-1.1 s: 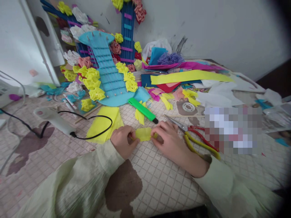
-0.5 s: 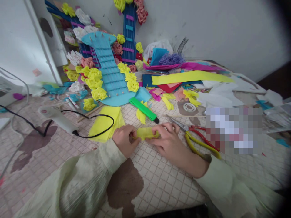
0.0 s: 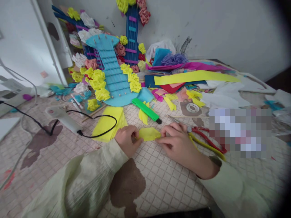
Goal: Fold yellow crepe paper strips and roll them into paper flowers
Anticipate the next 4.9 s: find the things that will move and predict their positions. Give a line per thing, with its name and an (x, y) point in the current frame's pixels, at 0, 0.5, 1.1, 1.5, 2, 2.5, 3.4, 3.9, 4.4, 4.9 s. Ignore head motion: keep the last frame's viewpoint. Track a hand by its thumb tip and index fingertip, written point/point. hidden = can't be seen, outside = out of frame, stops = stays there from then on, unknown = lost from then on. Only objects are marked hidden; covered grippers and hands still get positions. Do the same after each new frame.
small yellow crepe paper piece: (149, 134) (149, 134) (149, 138) (149, 138) (145, 129) (147, 135) (150, 139) (149, 137) stops
left hand: (140, 140)/(136, 140) (138, 140)/(136, 140) (139, 139)/(133, 140) (139, 137)/(136, 133) (143, 136)/(145, 137) (137, 133)/(142, 130) (141, 141)/(141, 142) stops
right hand: (162, 141)/(158, 146) (163, 140)/(159, 144) (159, 128)/(154, 127) (148, 133)/(148, 133) (158, 125)/(154, 123) (162, 132)/(156, 132) (161, 139)/(159, 141) (159, 141)/(158, 143) (158, 139)/(158, 140) (158, 139)/(158, 140)

